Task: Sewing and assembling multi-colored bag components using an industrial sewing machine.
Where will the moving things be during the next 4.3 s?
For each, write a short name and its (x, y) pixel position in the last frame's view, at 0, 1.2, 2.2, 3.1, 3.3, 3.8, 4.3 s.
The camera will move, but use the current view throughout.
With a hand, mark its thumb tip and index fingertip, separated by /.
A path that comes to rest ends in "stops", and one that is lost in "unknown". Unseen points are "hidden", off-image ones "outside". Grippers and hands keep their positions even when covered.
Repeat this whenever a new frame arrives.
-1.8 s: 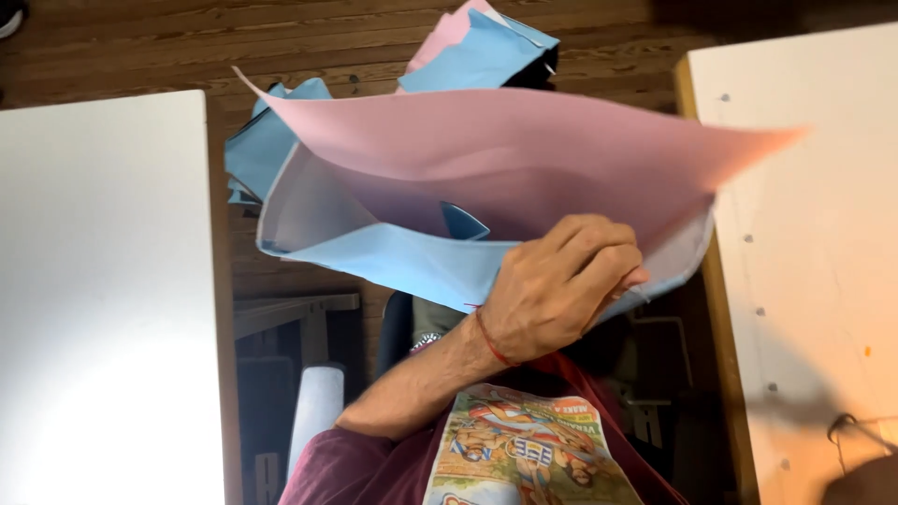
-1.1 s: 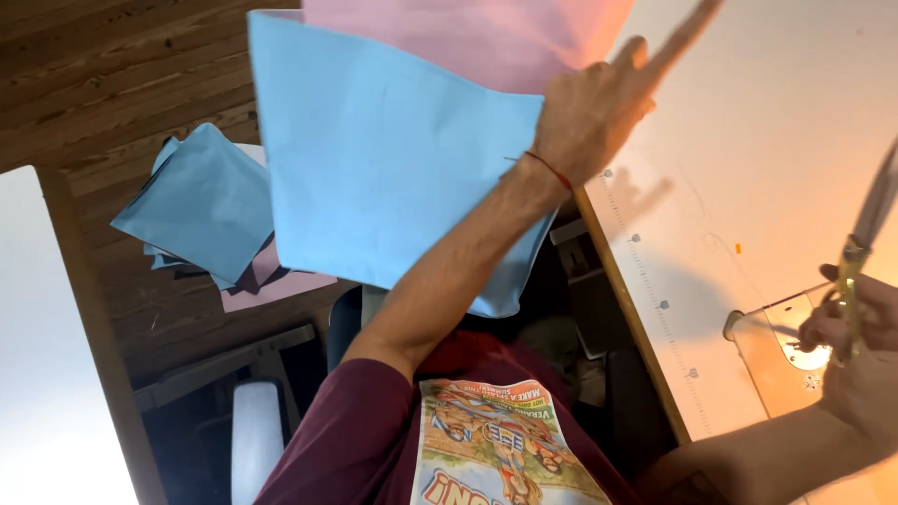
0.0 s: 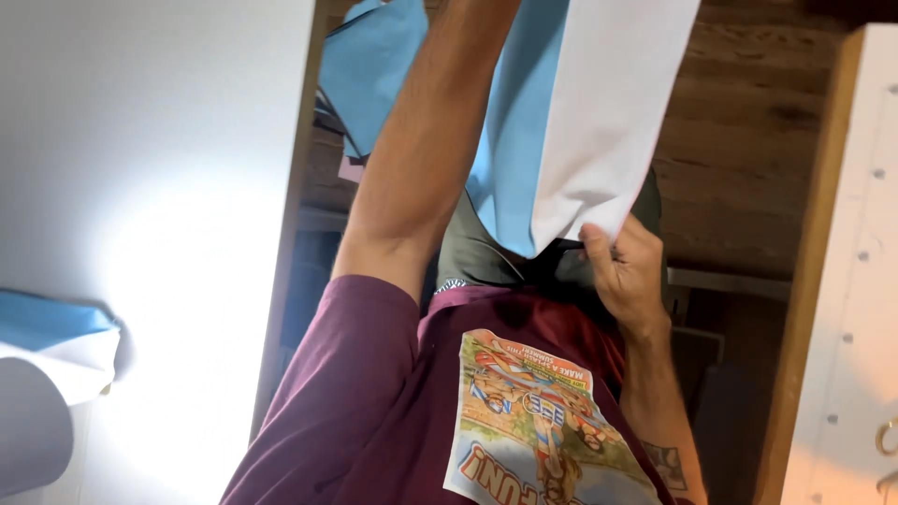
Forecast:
blue bag with pink flap, white sides and black base: (568, 119) (529, 87) (554, 121) outside (596, 13) (499, 131) (499, 131)
left hand: (631, 72)/(629, 53) (490, 93)/(485, 62) (495, 181)/(468, 126) (423, 266)/(407, 238) (430, 262)/(414, 235) (447, 243)/(423, 192) (460, 188)/(449, 139)
right hand: (588, 224)/(582, 225) (577, 79)/(582, 85) (668, 41)/(662, 69) outside (650, 121)/(630, 125) (569, 148)/(571, 148) (521, 165)/(530, 168)

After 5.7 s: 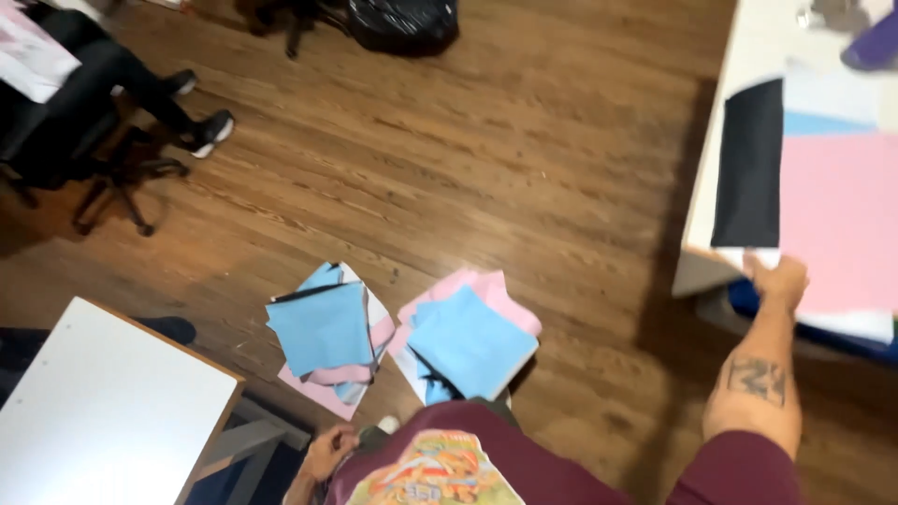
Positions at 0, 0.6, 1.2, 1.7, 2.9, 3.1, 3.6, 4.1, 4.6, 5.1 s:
partly sewn bag with loose pink panel: (821, 203) (571, 270) (330, 386) (329, 364) (352, 334) (362, 343) (376, 363) (381, 370) stops
left hand: (353, 433)/(352, 422) (382, 414)/(377, 404) (337, 418)/(356, 392) (324, 371)/(333, 359) (324, 411)/(328, 410) (317, 363)/(324, 351) (328, 367)/(338, 357) (323, 369)/(328, 366) (304, 377)/(318, 365) (310, 374)/(321, 361)
right hand: (752, 242)/(788, 239) (500, 287)/(519, 285) (338, 385)/(352, 369) (375, 352)/(375, 351) (382, 368)/(385, 364) (399, 389)/(401, 385) (422, 408)/(421, 403) (420, 428)/(423, 420) (413, 436)/(413, 428) (394, 451)/(407, 450)

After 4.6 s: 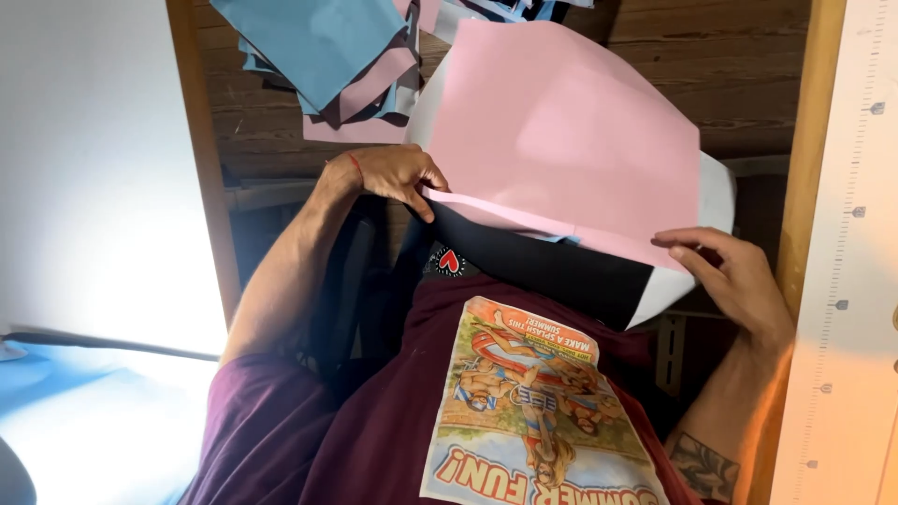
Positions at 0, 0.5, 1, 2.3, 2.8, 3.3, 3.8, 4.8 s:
partly sewn bag with loose pink panel: (561, 161) (562, 172) (578, 163) (586, 172) (581, 166) (587, 177) stops
left hand: (428, 228)/(437, 202) (435, 220)/(439, 193) (435, 218)/(436, 191) (436, 197)/(407, 176) (433, 197)/(416, 181) (443, 203)/(413, 183) (442, 205)/(412, 180) (442, 199)/(418, 174)
right hand: (673, 253)/(661, 241) (643, 287)/(657, 278) (679, 272)/(690, 245) (698, 285)/(722, 267) (688, 277)/(708, 252) (695, 283)/(718, 266) (693, 286)/(709, 271) (691, 285)/(703, 279)

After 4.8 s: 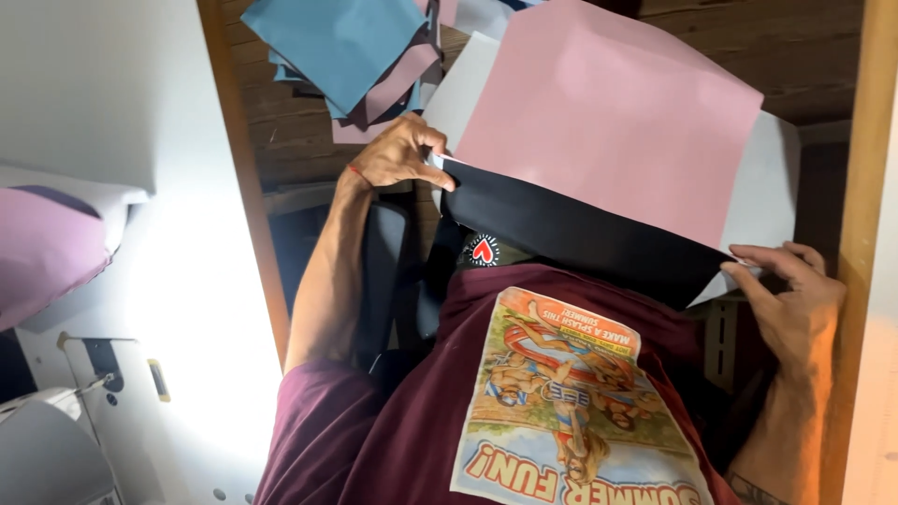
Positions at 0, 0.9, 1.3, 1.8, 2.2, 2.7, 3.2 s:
partly sewn bag with loose pink panel: (603, 151) (611, 156) (614, 157) (628, 157) (631, 165) (614, 158) (615, 157)
left hand: (454, 190)/(428, 166) (457, 190)/(448, 171) (460, 178)/(448, 161) (448, 154)/(444, 153) (444, 129)/(432, 141) (448, 161)/(444, 150) (453, 161)/(445, 148)
right hand: (725, 268)/(738, 260) (741, 272)/(757, 263) (748, 274)/(766, 266) (724, 307)/(728, 319) (718, 326)/(722, 336) (748, 292)/(775, 270) (745, 276)/(756, 262)

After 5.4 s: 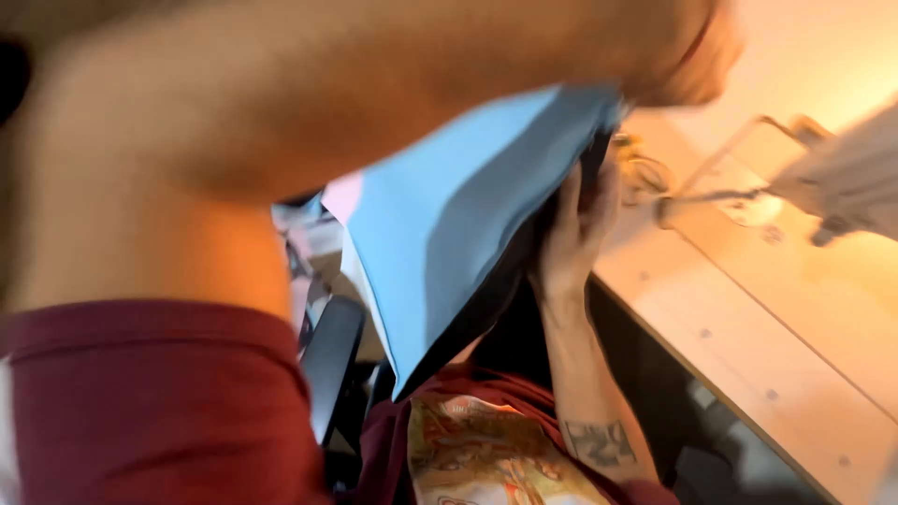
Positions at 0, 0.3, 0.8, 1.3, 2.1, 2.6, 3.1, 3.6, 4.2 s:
gold-handled scissors: (636, 166) (629, 156) (618, 142) (608, 130) (699, 115) (756, 105) stops
partly sewn bag with loose pink panel: (456, 231) (525, 240) (522, 229) (525, 231) (522, 236) (529, 232) (542, 246) (562, 250) (533, 217)
left hand: (634, 109)/(642, 95) (663, 189)/(662, 188) (657, 169)/(662, 160) (579, 144)/(611, 134) (763, 98)/(761, 80) (670, 156)/(703, 129) (674, 201)/(652, 185) (640, 233)/(619, 192) (604, 143)/(640, 119)
right hand: (566, 173)/(569, 159) (625, 247)/(657, 221) (622, 257)/(646, 211) (619, 263)/(637, 218) (605, 256)/(634, 206) (635, 247)/(655, 203) (647, 245)/(691, 230) (627, 271)/(624, 254) (645, 191)/(651, 198)

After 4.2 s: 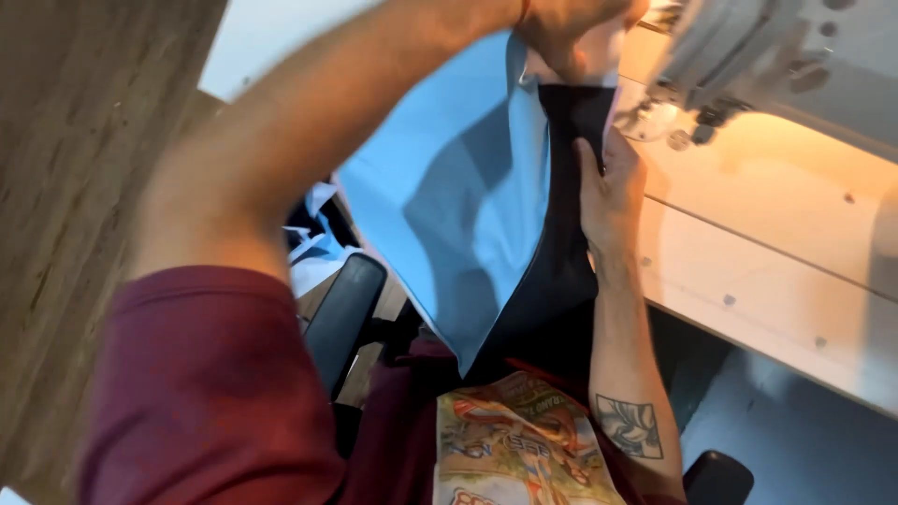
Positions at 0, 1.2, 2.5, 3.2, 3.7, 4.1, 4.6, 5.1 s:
partly sewn bag with loose pink panel: (470, 203) (434, 215) (432, 219) (441, 227) (441, 223) (432, 216) (441, 226) (441, 225)
left hand: (523, 98)/(556, 57) (565, 89)/(571, 69) (578, 85)/(591, 69) (593, 59)/(576, 53) (596, 54)/(613, 43) (594, 65)/(618, 50) (590, 56)/(578, 38) (582, 50)/(551, 39)
right hand: (579, 139)/(589, 144) (553, 160)/(579, 115) (547, 173)/(558, 132) (550, 168)/(558, 126) (551, 163)/(555, 118) (554, 161)/(559, 118) stops

